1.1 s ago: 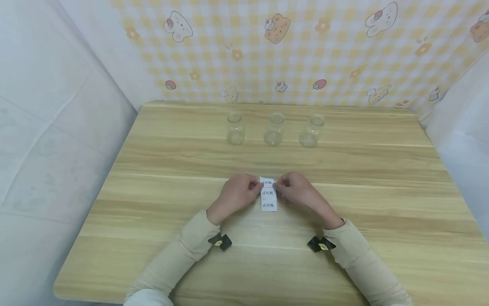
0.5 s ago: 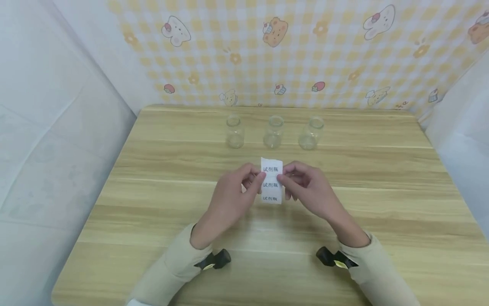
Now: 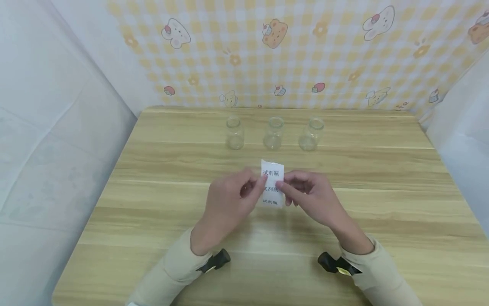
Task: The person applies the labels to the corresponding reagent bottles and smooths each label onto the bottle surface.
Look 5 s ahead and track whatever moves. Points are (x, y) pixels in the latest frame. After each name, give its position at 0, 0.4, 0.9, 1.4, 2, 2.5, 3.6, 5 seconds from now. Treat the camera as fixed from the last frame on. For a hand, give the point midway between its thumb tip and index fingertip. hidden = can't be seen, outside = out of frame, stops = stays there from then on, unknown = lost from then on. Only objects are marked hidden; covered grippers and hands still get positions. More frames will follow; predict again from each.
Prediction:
white label backing strip: (272, 185) (272, 187) (273, 189) (272, 191) (269, 190) (264, 192) (256, 214) (256, 214)
white printed label: (271, 173) (270, 174) (272, 176) (271, 176) (258, 168) (246, 161) (271, 179) (265, 170)
white printed label: (271, 189) (272, 191) (273, 192) (272, 192) (268, 192) (263, 195) hidden (253, 210)
left hand: (261, 185) (270, 184) (271, 186) (269, 184) (262, 176) (238, 160) (265, 185) (255, 172)
right hand: (275, 186) (274, 187) (273, 191) (273, 189) (272, 189) (267, 192) (271, 180) (271, 171)

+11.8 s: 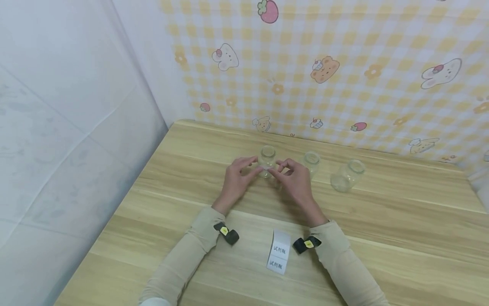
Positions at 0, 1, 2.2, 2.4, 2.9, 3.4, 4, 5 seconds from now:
left hand: (258, 163) (257, 163) (258, 163) (260, 165) (260, 166) (258, 164) (258, 162) (275, 215)
right hand: (272, 172) (273, 172) (275, 170) (272, 170) (271, 171) (274, 171) (273, 170) (289, 193)

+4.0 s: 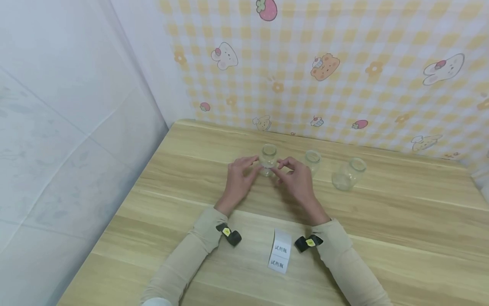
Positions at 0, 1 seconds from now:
left hand: (259, 162) (275, 215)
right hand: (273, 169) (290, 192)

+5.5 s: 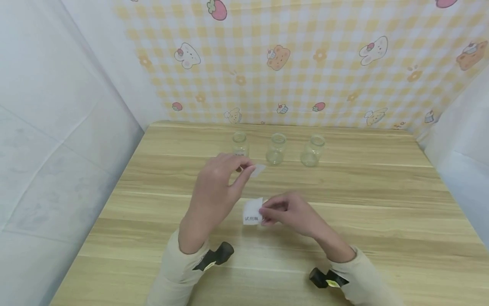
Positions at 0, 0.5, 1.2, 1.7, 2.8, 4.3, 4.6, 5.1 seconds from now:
white label backing strip: (253, 211) (248, 221) stops
white printed label: (257, 170) (259, 172) (278, 182) (281, 179) (283, 171) (279, 159) stops
left hand: (251, 169) (253, 171) (272, 184) (280, 190) (275, 174) (271, 159) stops
right hand: (258, 216) (252, 225) (280, 185) (286, 182) (290, 173) (282, 160) stops

